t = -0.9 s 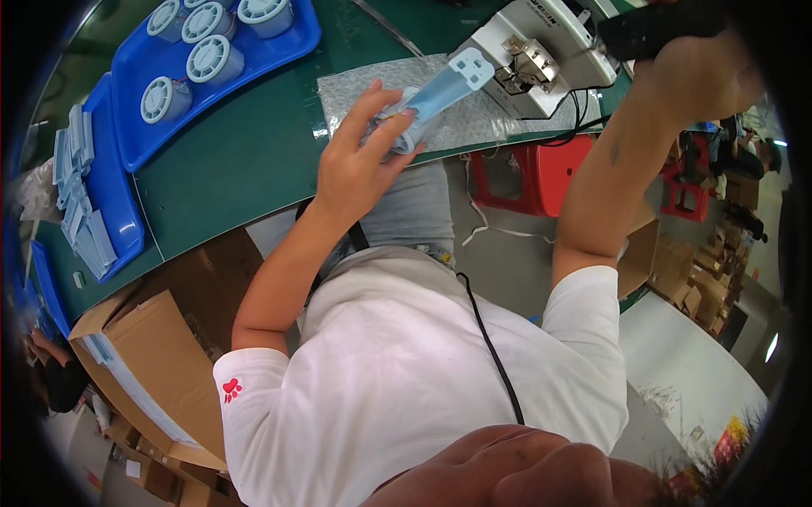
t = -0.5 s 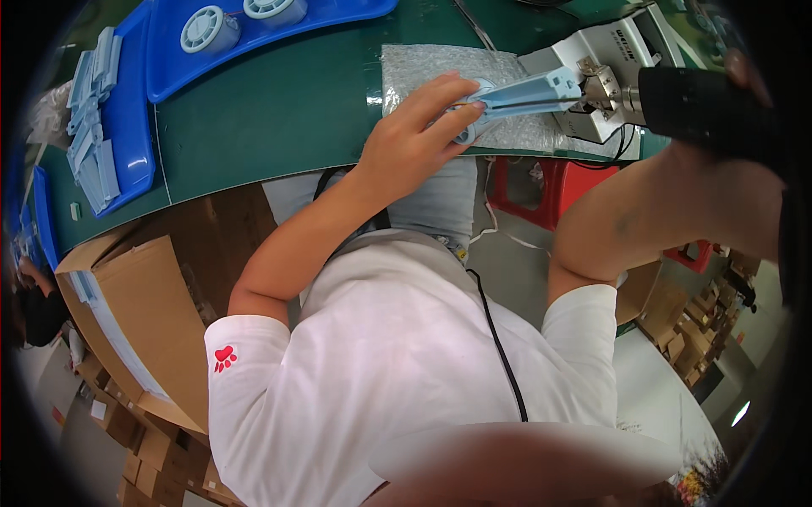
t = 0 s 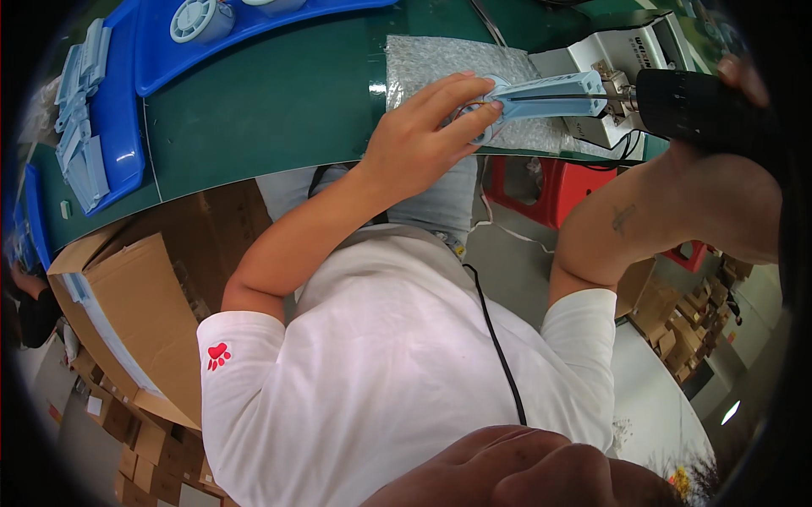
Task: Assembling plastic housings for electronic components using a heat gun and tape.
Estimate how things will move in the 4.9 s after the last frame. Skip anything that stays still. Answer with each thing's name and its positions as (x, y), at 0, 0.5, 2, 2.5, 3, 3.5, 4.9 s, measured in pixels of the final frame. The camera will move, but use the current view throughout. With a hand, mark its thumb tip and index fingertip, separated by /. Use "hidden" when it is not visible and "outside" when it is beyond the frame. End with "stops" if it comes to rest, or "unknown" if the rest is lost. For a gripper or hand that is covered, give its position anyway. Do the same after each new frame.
left hand: (474, 133)/(496, 110) (478, 127)/(495, 100) outside (117, 156)/(97, 160) (120, 88)/(89, 87) (218, 7)/outside unknown

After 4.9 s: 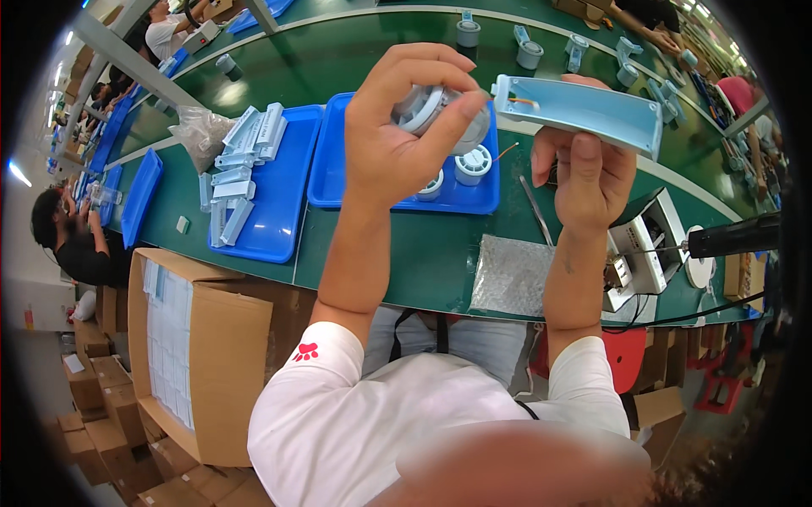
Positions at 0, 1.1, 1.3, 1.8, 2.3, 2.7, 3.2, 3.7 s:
light blue handle shell: (577, 114) (555, 133) (545, 144) (561, 135) (581, 139) (589, 123) (545, 136) (362, 84)
round light blue fan head with wires: (441, 117) (462, 122) (452, 129) (455, 117) (479, 106) (509, 120) (474, 139) (353, 122)
left hand: (484, 113)/(465, 84) (510, 142)/(499, 93) (495, 136)/(495, 93) (508, 147)/(499, 87) (504, 148)/(527, 109) (537, 178)/(544, 125) (481, 141)/(468, 135) (334, 97)/(327, 104)
right hand: (581, 138)/(557, 79) (520, 155)/(534, 122) (510, 164)/(527, 128) (525, 155)/(541, 112) (503, 144)/(513, 80) (514, 159)/(522, 97) (487, 166)/(494, 112) (453, 154)/(460, 83)

